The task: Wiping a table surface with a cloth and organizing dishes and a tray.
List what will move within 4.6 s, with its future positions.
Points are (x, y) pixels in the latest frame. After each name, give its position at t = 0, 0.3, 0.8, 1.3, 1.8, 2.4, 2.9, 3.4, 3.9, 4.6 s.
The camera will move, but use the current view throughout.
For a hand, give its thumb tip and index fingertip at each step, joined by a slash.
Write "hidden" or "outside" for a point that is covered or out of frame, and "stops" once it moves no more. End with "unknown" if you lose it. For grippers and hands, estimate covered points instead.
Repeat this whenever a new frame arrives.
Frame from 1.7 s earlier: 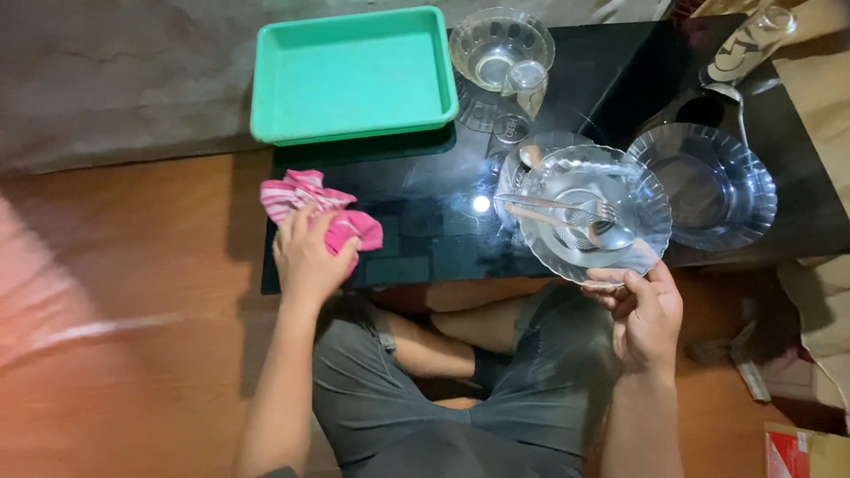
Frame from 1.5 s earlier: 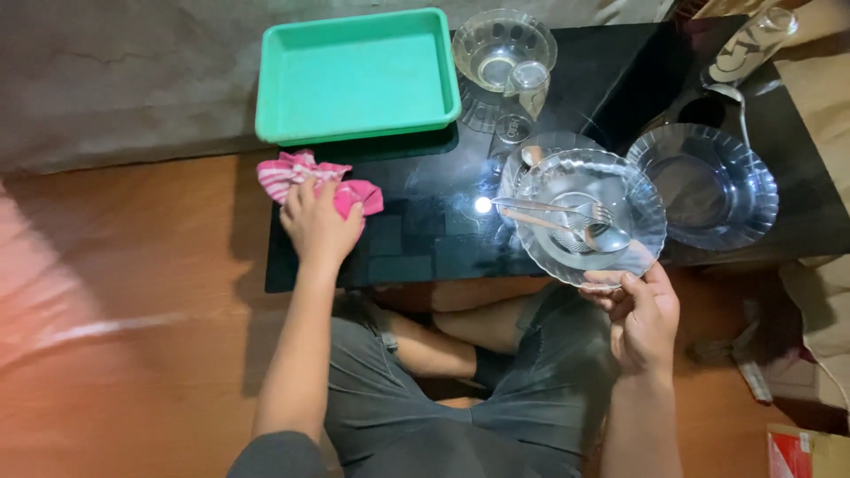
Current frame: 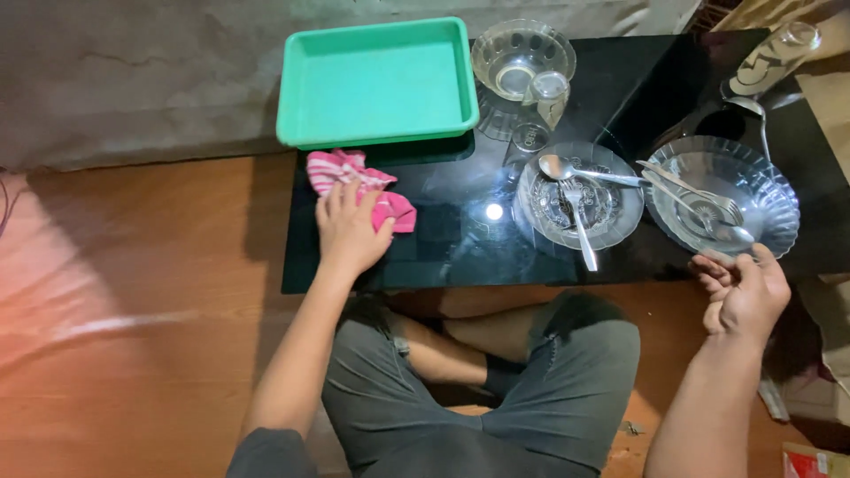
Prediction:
pink striped cloth: (360, 193) (425, 192) (479, 184) (491, 173) (409, 228) (363, 227) (477, 209) (464, 211) (466, 205) (465, 194)
left hand: (390, 219)/(377, 190) (454, 225)/(444, 193) (505, 214)/(496, 185) (514, 199)/(508, 168) (433, 266)/(424, 232) (402, 255)/(380, 225) (507, 246)/(494, 212) (350, 213)/(347, 198) (348, 214)/(350, 203) (367, 219)/(361, 210)
right hand: (737, 260)/(753, 244) (738, 257)/(754, 243) (741, 255)/(749, 244) (732, 259)/(771, 249) (729, 258)/(754, 231) (733, 262)/(787, 258) (677, 272)/(651, 272) (416, 246)/(423, 205) (426, 234)/(430, 200) (423, 221)/(429, 188)

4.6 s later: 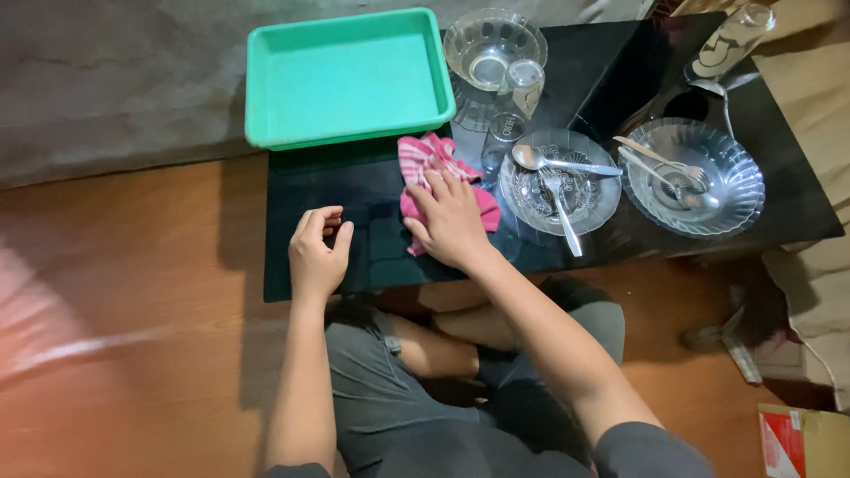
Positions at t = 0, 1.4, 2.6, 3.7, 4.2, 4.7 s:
pink striped cloth: (446, 190) (455, 198) (439, 166) (302, 67) (401, 60) (335, 149)
green plastic tray: (348, 80) (348, 80) (248, 127) (166, 138) (170, 133) (179, 142)
left hand: (348, 222)/(341, 212) (300, 183)/(258, 170) (198, 225)/(213, 220) (213, 253)/(193, 242) (215, 247)/(194, 233) (219, 246)/(205, 230)
right hand: (406, 220)/(410, 186) (416, 231)/(419, 196) (399, 192)/(404, 160) (261, 96)/(266, 66) (370, 75)/(378, 50) (308, 192)/(301, 156)

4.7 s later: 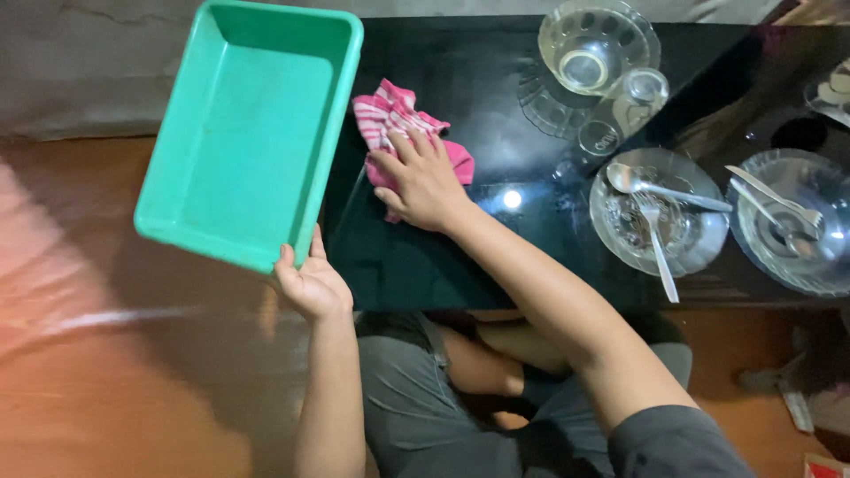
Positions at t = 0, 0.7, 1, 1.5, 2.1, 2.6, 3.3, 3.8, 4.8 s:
pink striped cloth: (410, 147) (400, 238) (523, 243) (475, 252) (487, 112) (396, 41) (415, 32) (488, 64) (552, 251)
green plastic tray: (252, 134) (261, 151) (265, 155) (265, 153) (254, 142) (229, 129) (226, 124) (235, 142) (249, 155)
left hand: (281, 250)/(266, 230) (280, 241)/(278, 227) (283, 242)/(281, 227) (291, 240)/(284, 226) (292, 250)/(283, 230) (279, 262)/(252, 246) (275, 251)/(242, 238) (282, 248)/(261, 228) (292, 239)/(284, 221)
right hand: (376, 193)/(372, 152) (366, 292)/(363, 250) (476, 280)/(480, 241) (431, 298)/(432, 257) (446, 134)/(459, 103) (357, 69)/(362, 36) (378, 63)/(381, 29) (443, 87)/(457, 57) (506, 298)/(508, 256)

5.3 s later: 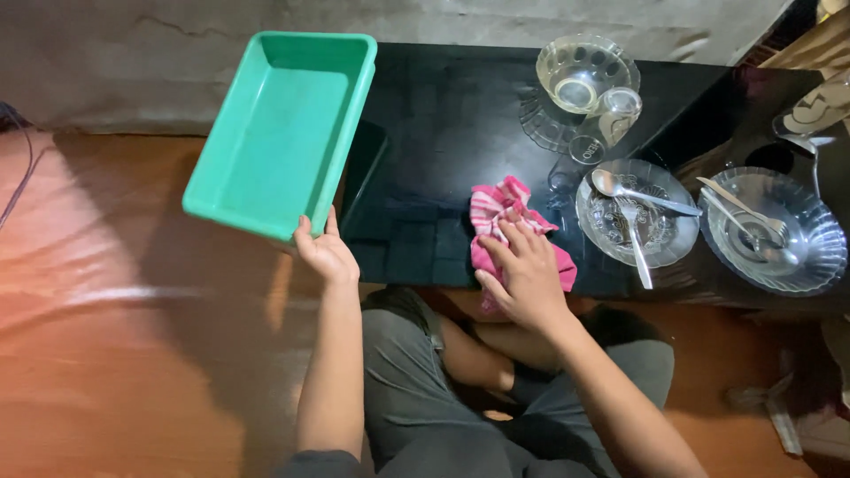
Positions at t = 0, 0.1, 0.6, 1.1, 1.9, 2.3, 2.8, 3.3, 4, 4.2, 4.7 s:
pink striped cloth: (519, 240) (510, 238) (411, 220) (391, 127) (502, 70) (514, 102) (516, 167) (539, 228) (487, 235) (420, 230) (385, 169)
green plastic tray: (283, 134) (283, 132) (276, 131) (273, 125) (290, 116) (296, 119) (302, 127) (302, 130) (284, 127) (272, 132) (263, 133)
left hand: (298, 217)/(297, 204) (299, 217)/(298, 205) (291, 221)/(292, 211) (296, 224)/(289, 204) (304, 209)/(283, 191) (308, 211)/(303, 190) (312, 213)/(310, 197) (316, 209)/(314, 196) (291, 223)/(287, 214) stops
right hand: (478, 275)/(481, 239) (463, 275)/(470, 237) (379, 262)/(372, 220) (361, 154)/(356, 123) (465, 83)/(479, 55) (471, 117)/(489, 90) (471, 189)/(484, 156) (489, 253)/(502, 219) (438, 269)/(448, 229) (382, 264)/(382, 229) (353, 195)/(348, 165)

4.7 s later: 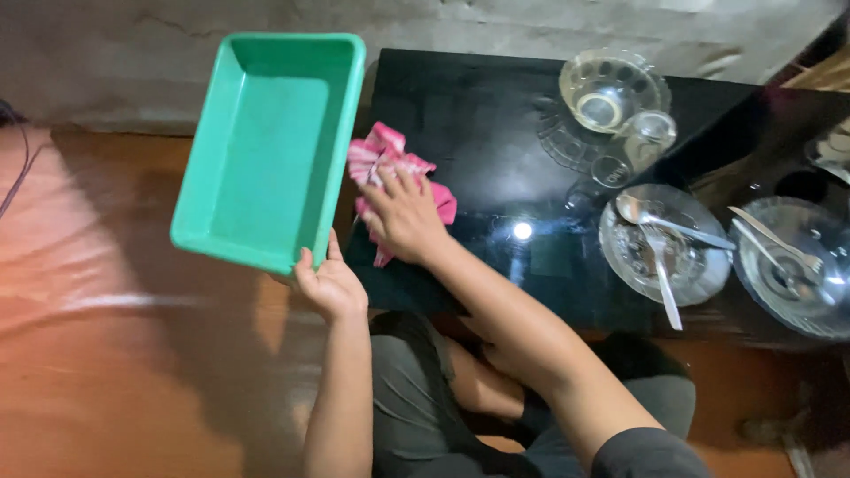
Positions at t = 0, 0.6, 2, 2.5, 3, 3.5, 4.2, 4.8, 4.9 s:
pink striped cloth: (398, 190) (426, 80) (538, 209) (558, 271) (558, 272) (539, 264) (520, 251) stops
green plastic tray: (270, 151) (301, 133) (307, 140) (318, 145) (324, 145) (327, 142) (521, 53) (844, 25) outside
left hand: (300, 250)/(294, 238) (312, 242)/(287, 220) (319, 233)/(310, 219) (324, 232)/(316, 217) (329, 233)/(321, 214) (326, 235)/(312, 219) (464, 198)/(443, 161) (795, 108)/(676, 82) (822, 101)/(712, 63)
right hand: (364, 217)/(360, 185) (392, 90)/(398, 66) (492, 232)/(507, 197) (506, 301)/(519, 264) (507, 300)/(520, 264) (484, 285)/(502, 246) (746, 326)/(759, 283) outside outside

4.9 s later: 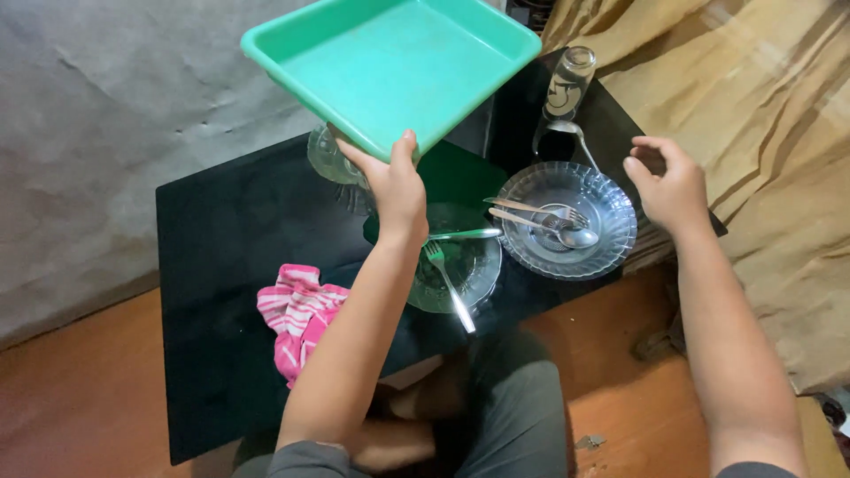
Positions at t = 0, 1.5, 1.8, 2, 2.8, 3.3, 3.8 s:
green plastic tray: (393, 62) (423, 95) (430, 94) (432, 93) (459, 93) (498, 88) (511, 92)
metal ladle: (592, 161) (638, 190) stops
tall printed drinking glass: (568, 85) (568, 85) (568, 85) (568, 85) (615, 61) (728, 121) (731, 154)
left hand: (402, 133)/(332, 128) (430, 162)/(366, 146) (434, 161)/(369, 145) (432, 159)/(371, 147) (446, 147)/(389, 129) (463, 131)/(424, 110) (462, 145)/(436, 138)
right hand: (632, 160)/(634, 144) (627, 183)/(626, 173) (609, 132)/(624, 109) (582, 90)/(617, 50) (607, 60)/(643, 19) (752, 119)/(802, 86) (758, 160)/(815, 122)

